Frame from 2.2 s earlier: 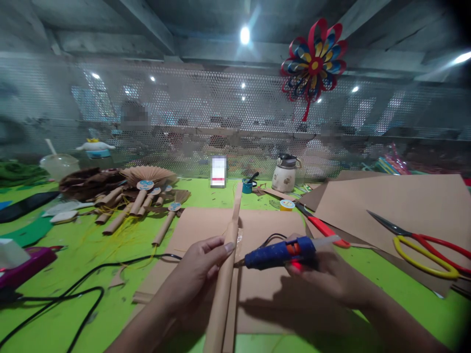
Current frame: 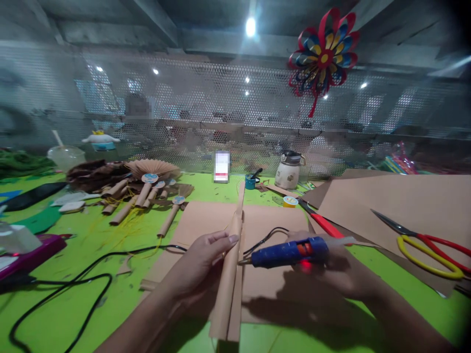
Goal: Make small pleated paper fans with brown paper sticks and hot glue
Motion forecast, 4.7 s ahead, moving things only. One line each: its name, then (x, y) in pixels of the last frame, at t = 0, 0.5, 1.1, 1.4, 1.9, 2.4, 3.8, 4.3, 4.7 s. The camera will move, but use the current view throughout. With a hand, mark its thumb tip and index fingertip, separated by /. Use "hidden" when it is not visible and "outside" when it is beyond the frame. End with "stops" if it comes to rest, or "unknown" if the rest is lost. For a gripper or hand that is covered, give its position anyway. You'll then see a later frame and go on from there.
blue hot glue gun: (292, 254) (290, 260) (289, 259) (290, 270) (289, 270) (288, 261) (287, 265) (284, 256) (287, 271)
right hand: (299, 267)/(287, 256) (302, 277)/(283, 254) (298, 274)/(283, 263) (299, 282)/(288, 274) (300, 289)/(284, 276) (298, 273)/(290, 271) (298, 279)/(286, 274) (293, 271)/(283, 268) (294, 286)/(283, 280)

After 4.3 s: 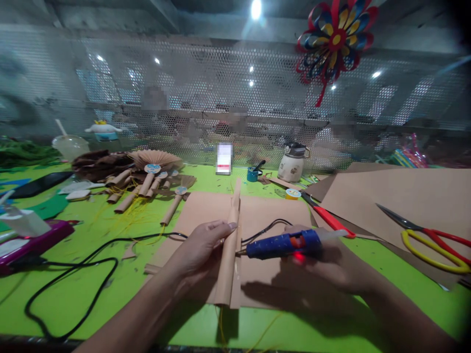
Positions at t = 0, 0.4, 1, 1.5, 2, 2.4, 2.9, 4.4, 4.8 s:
blue hot glue gun: (286, 245) (288, 260) (287, 261) (287, 253) (287, 248) (289, 259) (288, 258) (284, 256) (288, 254)
pleated brown paper fan with rolled handle: (231, 240) (230, 239) (227, 234) (225, 233) (225, 232) (225, 231) (223, 229) stops
left hand: (241, 228)/(239, 234) (238, 227)/(236, 233) (233, 224)/(236, 224) (231, 222)/(234, 221) (231, 222)/(235, 218) (229, 222)/(234, 218) (227, 219)/(229, 219) stops
right hand: (294, 260)/(283, 256) (294, 274)/(283, 268) (294, 275)/(284, 267) (292, 270)/(282, 260) (290, 263)/(281, 253) (294, 274)/(283, 260) (294, 273)/(283, 264) (292, 266)/(288, 273) (297, 264)/(296, 274)

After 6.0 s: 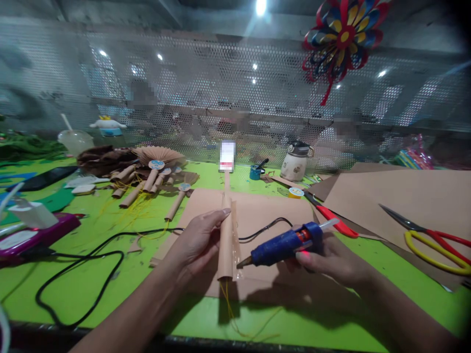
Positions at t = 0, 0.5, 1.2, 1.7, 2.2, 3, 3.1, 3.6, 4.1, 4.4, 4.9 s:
blue hot glue gun: (288, 245) (285, 240) (285, 247) (282, 240) (286, 228) (289, 237) (290, 241) (289, 248) (288, 247) (295, 255) (292, 250)
pleated brown paper fan with rolled handle: (227, 224) (227, 223) (227, 222) (225, 221) (229, 226) (230, 229) (230, 229) (233, 235) stops
left hand: (230, 215)/(236, 214) (231, 215)/(236, 216) (230, 214)/(234, 213) (230, 214)/(233, 211) (236, 218)/(239, 217) (238, 221)/(240, 224) (237, 221)/(239, 224) (241, 225)/(239, 231) stops
right hand: (298, 259)/(292, 264) (294, 251)/(290, 263) (293, 258)/(285, 266) (292, 253)/(284, 263) (290, 240)/(281, 251) (293, 250)/(288, 248) (295, 253)/(287, 246) (301, 262)/(284, 244) (300, 261)/(287, 249) (304, 268)/(292, 253) (299, 266)/(288, 244)

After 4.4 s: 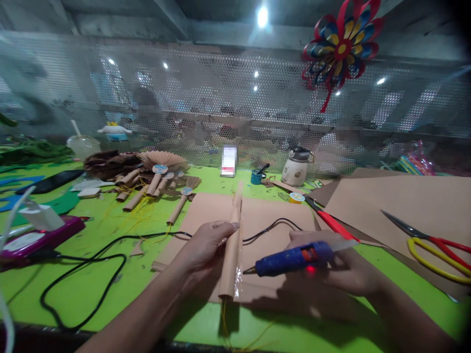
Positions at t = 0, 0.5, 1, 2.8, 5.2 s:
blue hot glue gun: (294, 260) (292, 255) (290, 254) (296, 262) (265, 185)
pleated brown paper fan with rolled handle: (233, 239) (232, 239) (233, 238) (229, 235) (222, 219)
left hand: (242, 227)/(239, 233) (241, 227)/(237, 234) (242, 227)/(238, 234) (237, 224)/(237, 227) (229, 211)/(228, 217)
right hand: (303, 273)/(291, 258) (299, 272)/(288, 249) (297, 271)/(285, 247) (306, 278)/(291, 263) (264, 170)/(266, 166)

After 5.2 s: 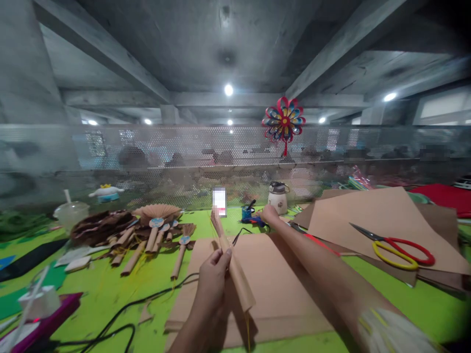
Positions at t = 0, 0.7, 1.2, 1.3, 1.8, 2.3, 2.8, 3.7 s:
pleated brown paper fan with rolled handle: (230, 257) (236, 263) (236, 280) (236, 279) (237, 299) (234, 299) (234, 296) (238, 287)
left hand: (235, 249)/(234, 255) (246, 263)/(243, 265) (256, 277)/(249, 281) (257, 278)/(250, 282) (254, 309)/(252, 307) (253, 303)/(254, 313) (254, 301)/(258, 295) (266, 321)/(261, 281)
right hand: (254, 207)/(256, 203) (259, 292)/(261, 293) (270, 295)/(268, 296) (270, 294)/(269, 296) (269, 302)/(270, 307) (269, 302)/(271, 311) (270, 300)/(262, 294) (273, 318)/(260, 281)

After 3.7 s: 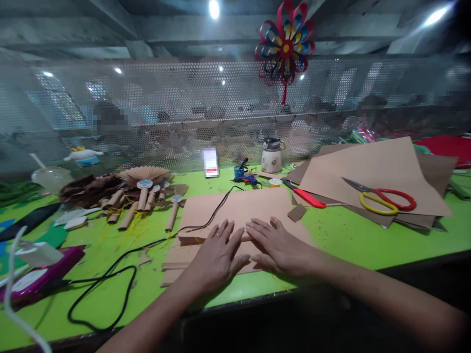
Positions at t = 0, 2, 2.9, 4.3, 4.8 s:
left hand: (248, 260)/(245, 231) (244, 232)/(247, 236) (236, 233)/(241, 223) unknown
right hand: (253, 258)/(244, 231) (253, 245)/(247, 236) (255, 233)/(253, 234) (252, 229)/(253, 233) (252, 227)/(254, 234)

